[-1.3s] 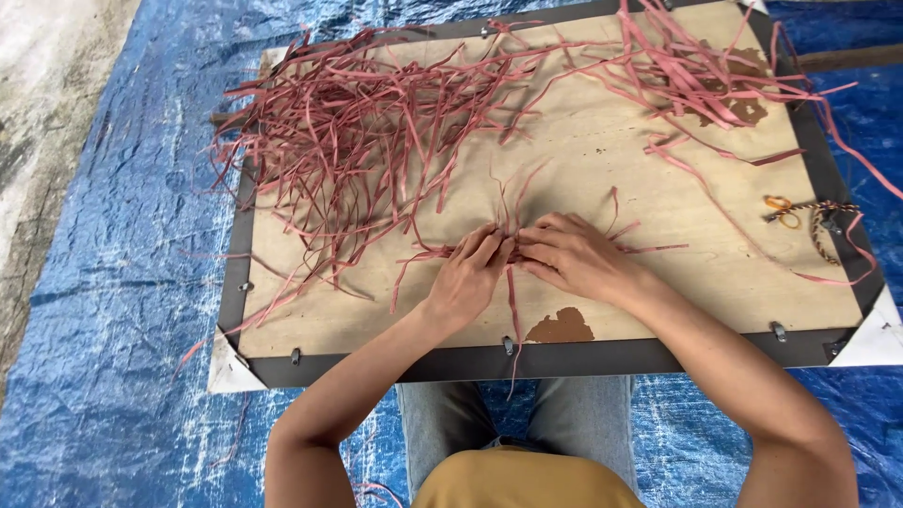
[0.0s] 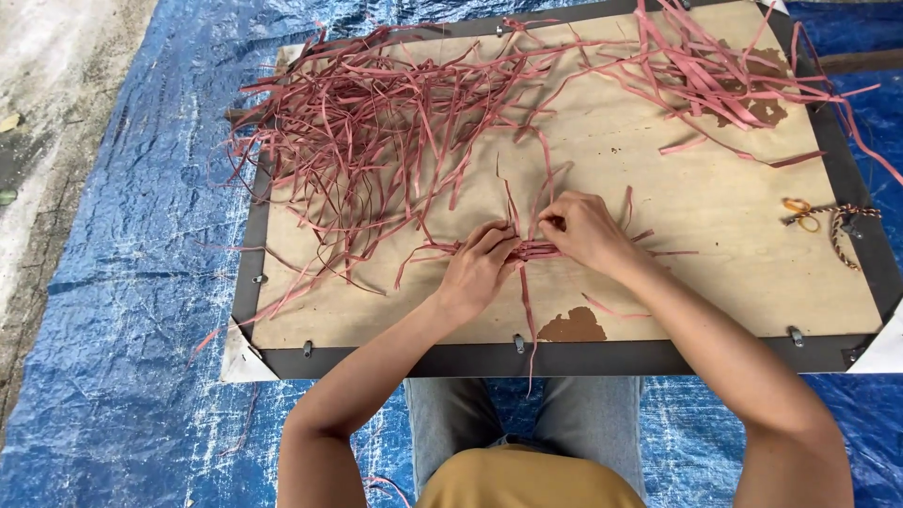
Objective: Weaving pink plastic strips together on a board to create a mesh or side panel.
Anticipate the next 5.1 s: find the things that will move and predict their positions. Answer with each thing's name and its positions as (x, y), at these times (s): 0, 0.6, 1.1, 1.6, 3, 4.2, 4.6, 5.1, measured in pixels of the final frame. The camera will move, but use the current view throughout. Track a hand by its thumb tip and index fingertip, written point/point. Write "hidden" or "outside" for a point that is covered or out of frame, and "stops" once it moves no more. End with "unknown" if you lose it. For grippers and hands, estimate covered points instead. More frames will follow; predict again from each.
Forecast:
right hand: (544, 227)/(539, 223) (527, 236)/(526, 231) (526, 230)/(522, 225) (526, 227)/(519, 223) (525, 232)/(513, 223) (520, 226)/(520, 223) (518, 225)/(521, 224) (528, 230)/(521, 232)

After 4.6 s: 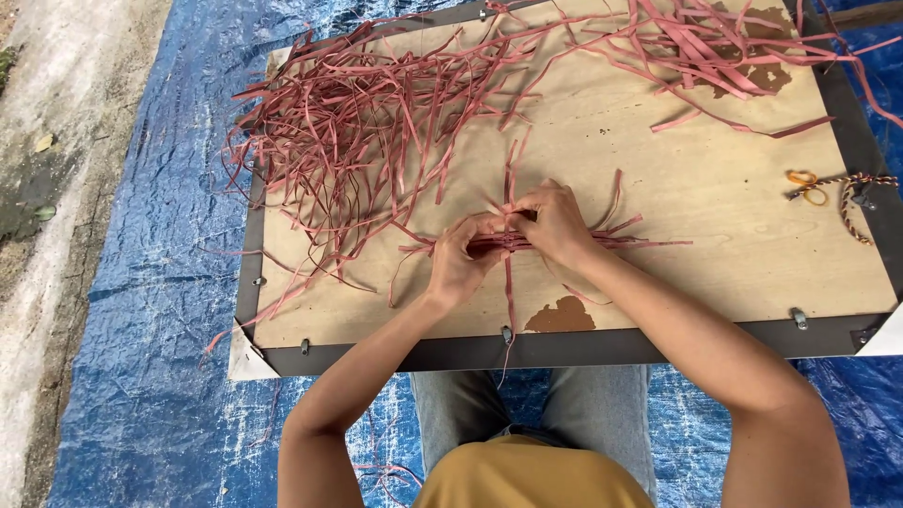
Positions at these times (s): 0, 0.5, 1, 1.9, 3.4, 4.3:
left hand: (511, 255)/(504, 223) (508, 253)/(507, 224) (503, 255)/(498, 228) (507, 254)/(494, 242) (500, 255)/(492, 257) (497, 249)/(495, 250)
right hand: (505, 219)/(508, 218) (516, 224)/(509, 226) (545, 224)/(546, 226) (525, 247)/(520, 236) (516, 252)/(515, 247) (515, 252)/(508, 247)

